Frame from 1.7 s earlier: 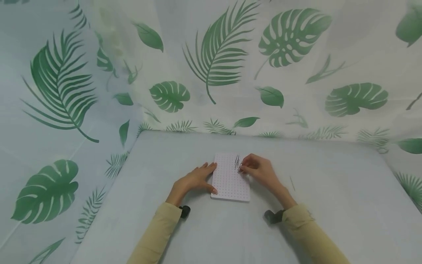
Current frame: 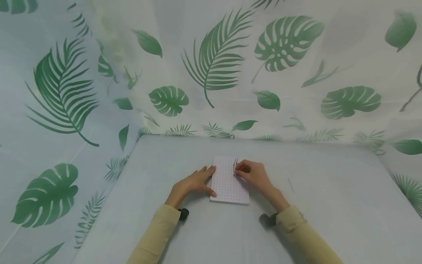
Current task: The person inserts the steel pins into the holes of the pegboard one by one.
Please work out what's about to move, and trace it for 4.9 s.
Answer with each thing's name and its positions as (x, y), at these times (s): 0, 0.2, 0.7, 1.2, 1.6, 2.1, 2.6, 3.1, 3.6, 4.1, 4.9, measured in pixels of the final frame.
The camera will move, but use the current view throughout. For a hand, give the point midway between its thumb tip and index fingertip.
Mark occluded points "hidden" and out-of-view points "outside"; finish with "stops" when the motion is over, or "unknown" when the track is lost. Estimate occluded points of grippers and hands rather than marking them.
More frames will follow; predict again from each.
thin steel pin: (290, 185) (290, 185) (290, 185) (290, 185) (290, 185) (290, 185) hidden hidden hidden (286, 184) (270, 177)
right hand: (243, 171) (244, 172) (256, 172) (273, 175) (286, 178) (298, 183) (300, 186) (300, 187) (301, 186) (297, 183) (277, 177)

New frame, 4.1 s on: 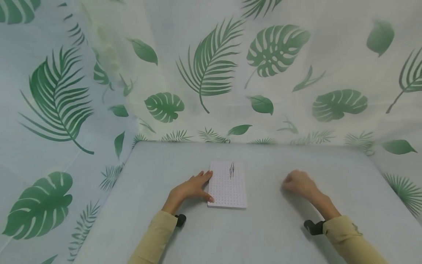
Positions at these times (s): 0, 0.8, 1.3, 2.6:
thin steel pin: (282, 186) (266, 180) (253, 176) hidden
right hand: (293, 185) (273, 179) (262, 178) unknown

